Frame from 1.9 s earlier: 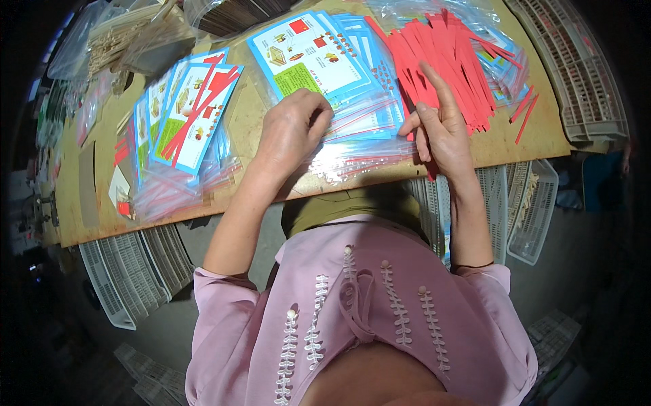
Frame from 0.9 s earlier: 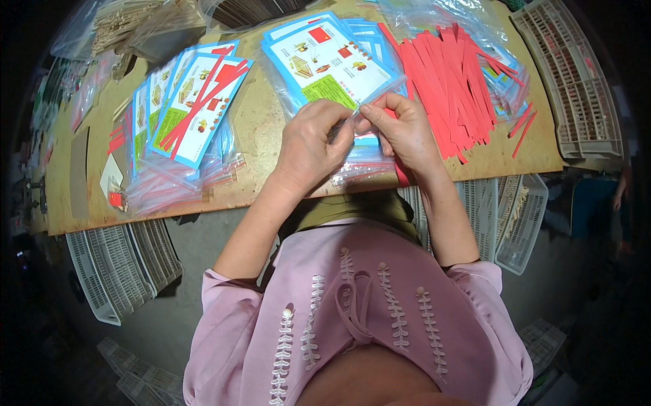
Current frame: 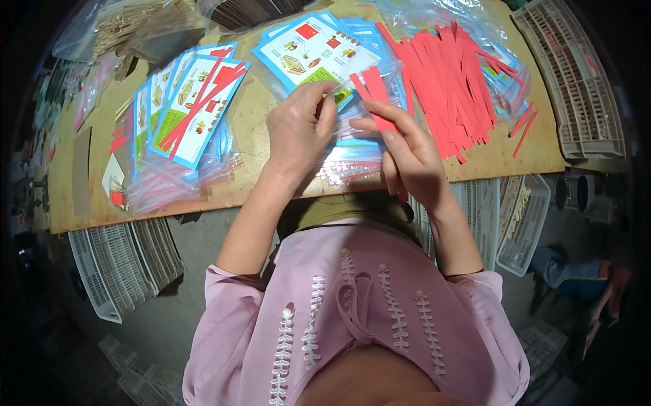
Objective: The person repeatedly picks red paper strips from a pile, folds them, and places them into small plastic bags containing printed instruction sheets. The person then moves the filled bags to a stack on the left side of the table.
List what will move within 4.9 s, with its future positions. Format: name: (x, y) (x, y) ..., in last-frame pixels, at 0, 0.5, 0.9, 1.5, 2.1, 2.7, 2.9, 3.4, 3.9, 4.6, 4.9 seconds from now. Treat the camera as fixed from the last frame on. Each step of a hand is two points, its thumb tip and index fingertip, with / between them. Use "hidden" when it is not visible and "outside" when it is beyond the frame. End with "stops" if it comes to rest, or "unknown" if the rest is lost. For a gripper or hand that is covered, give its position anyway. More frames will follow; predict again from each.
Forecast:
clear zip bag with blue instruction sheet: (317, 61) (316, 62) (310, 64) (342, 68) (273, 12) (178, 2) (163, 25) (178, 95) (202, 96) stops
small bunch of red paper strips: (387, 127) (379, 123) (383, 131) (373, 112) outside outside (133, 2) (160, 87) (194, 90) stops
small bunch of red paper strips: hidden hidden hidden hidden hidden hidden hidden hidden (461, 81) (450, 59) (359, 59)
left hand: (329, 97)/(331, 89) (341, 102)/(347, 90) (334, 101)/(336, 93) (333, 101)/(337, 92) outside outside (106, 6)/(123, 3) (154, 135)/(156, 131) (296, 93)/(296, 87) (363, 61)/(373, 61) (345, 38)/(349, 47)
right hand: (392, 131)/(371, 107) (372, 118)/(354, 118) (391, 118)/(368, 103) (385, 128)/(369, 103) (422, 147)/(401, 138) (406, 145)/(387, 141) (397, 146)/(379, 144) (415, 125)/(405, 120) (446, 85)/(460, 82) (448, 53)/(439, 54) (364, 50)/(347, 57)

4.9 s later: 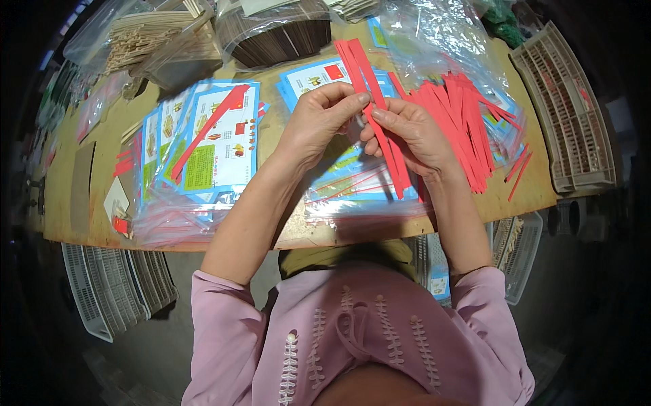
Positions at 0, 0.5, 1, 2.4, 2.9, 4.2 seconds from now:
small bunch of red paper strips: (376, 117) (375, 122) (378, 123) (382, 121) (381, 121) (363, 125)
left hand: (365, 95)/(367, 103) (368, 103)/(368, 118) (368, 105)/(369, 108) (369, 105)/(366, 112) (366, 105)/(366, 109) (340, 90)/(351, 96)

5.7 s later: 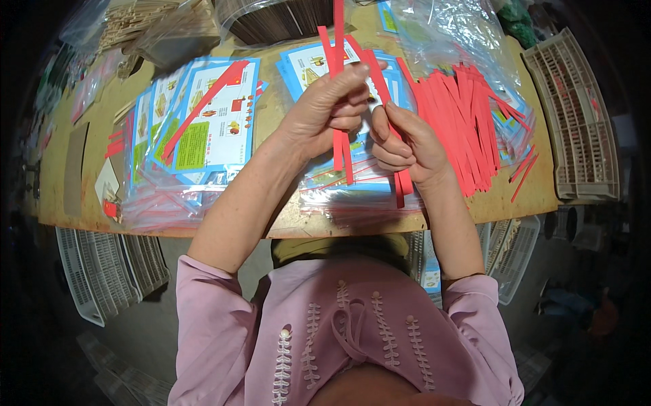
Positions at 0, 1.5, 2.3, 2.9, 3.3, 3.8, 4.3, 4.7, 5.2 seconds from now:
small bunch of red paper strips: (356, 107) (335, 91) (350, 111) (351, 111) (351, 111) (353, 109) (358, 114) (358, 109) (360, 108)
left hand: (361, 64)/(381, 70) (377, 72)/(380, 80) (381, 92)/(381, 91) (380, 89)/(379, 92) (379, 90)/(377, 93) (368, 82)/(368, 88) (370, 83)/(365, 82) (370, 82)/(367, 80) (376, 84)/(374, 79)
right hand: (389, 102)/(386, 134) (484, 103)/(494, 94) (374, 110)/(370, 117) (375, 105)/(367, 113) (376, 104)/(366, 112) (383, 96)/(372, 109) (378, 97)/(377, 109) (378, 99)/(374, 99) (376, 100)/(375, 103)

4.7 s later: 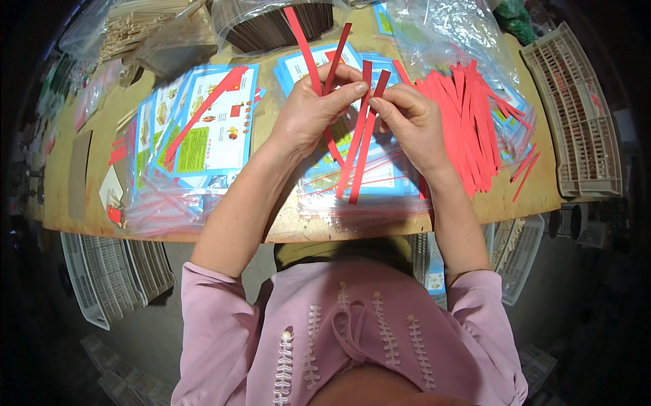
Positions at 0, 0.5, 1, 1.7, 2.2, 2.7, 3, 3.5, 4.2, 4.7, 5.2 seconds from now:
clear zip bag with blue instruction sheet: (325, 86) (325, 86) (325, 86) (325, 86) (335, 97) (336, 95) (361, 115) (360, 121) (353, 103) (330, 105) (326, 107)
small bunch of red paper strips: (354, 114) (355, 112) (360, 120) (370, 128) (457, 162) (451, 215) (405, 219) (412, 216) (419, 204) (388, 194) (380, 171)
left hand: (364, 86)/(362, 84) (370, 88)/(368, 83) (389, 117)/(392, 119) (389, 117)/(392, 144) (371, 154)/(362, 137) (343, 141)/(336, 138) (378, 179)/(376, 172) (366, 183)/(362, 175) (335, 143)/(337, 135) (349, 143)/(354, 140) (354, 149)/(361, 138)
right hand: (373, 103)/(370, 103) (372, 104)/(371, 107) (378, 97)/(371, 104) (387, 92)/(353, 102) (454, 136)/(440, 125) (450, 183)/(440, 153) (389, 170)/(379, 174) (389, 166)/(385, 174) (411, 181)/(402, 173) (377, 179)/(365, 155) (374, 146)/(359, 134)

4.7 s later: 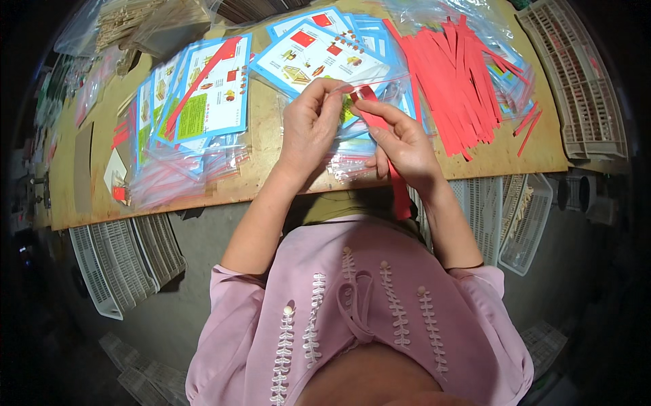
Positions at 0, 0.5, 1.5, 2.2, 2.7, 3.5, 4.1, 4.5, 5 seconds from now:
clear zip bag with blue instruction sheet: (320, 61) (316, 61) (327, 59) (340, 68) (190, 47) (208, 96) stops
small bunch of red paper strips: (387, 144) (376, 121) (362, 100) (338, 70) (163, 69) (199, 85) stops
small bunch of red paper strips: hidden hidden hidden hidden hidden (446, 75) (444, 61) (382, 59) (371, 60)
left hand: (341, 93)/(347, 91) (347, 97)/(352, 86) (340, 93)/(340, 84) (355, 110)/(359, 98) (132, 80)/(138, 44) (311, 68)/(327, 55) (387, 60)/(392, 59) (378, 40)/(381, 44) (368, 36)/(369, 40)
right hand: (374, 128)/(361, 106) (367, 94)/(351, 85) (399, 99)/(397, 82) (378, 117)/(375, 108) (407, 124)/(400, 116) (422, 86)/(434, 83) (441, 65)/(438, 64) (385, 55)/(375, 60) (372, 60)/(354, 74)

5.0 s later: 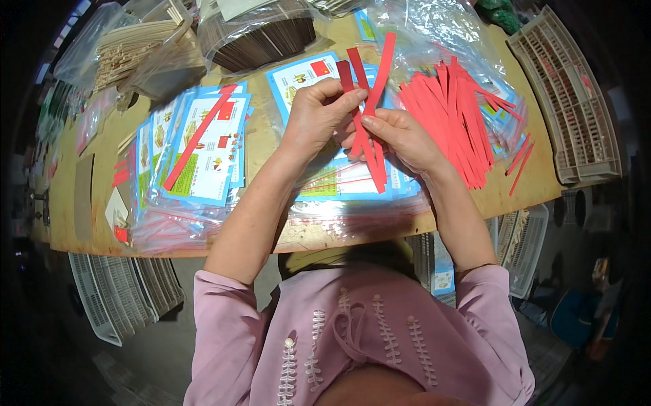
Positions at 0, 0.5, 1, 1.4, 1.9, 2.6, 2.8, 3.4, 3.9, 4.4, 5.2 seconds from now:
small bunch of red paper strips: (366, 117) (372, 124) (389, 130) (393, 132) (396, 133) (396, 130) (397, 131) (398, 135) (393, 134) stops
left hand: (364, 93)/(364, 95) (377, 110)/(378, 112) (379, 107)/(379, 116) (386, 126)/(384, 131) (390, 130)/(386, 127) (390, 126)/(387, 122) (388, 123)/(386, 122) (381, 114)/(386, 119) (381, 115)/(382, 115) (371, 99)/(383, 111) (379, 107)/(386, 121)
right hand: (367, 117)/(349, 130) (378, 105)/(368, 99) (397, 91)/(386, 92) (390, 98)/(375, 99) (391, 100)/(379, 101) (391, 95)/(385, 92) (391, 97)/(388, 95) (401, 91)/(395, 100) (400, 91)/(390, 93) (400, 92)/(393, 95) (388, 96)/(378, 96)

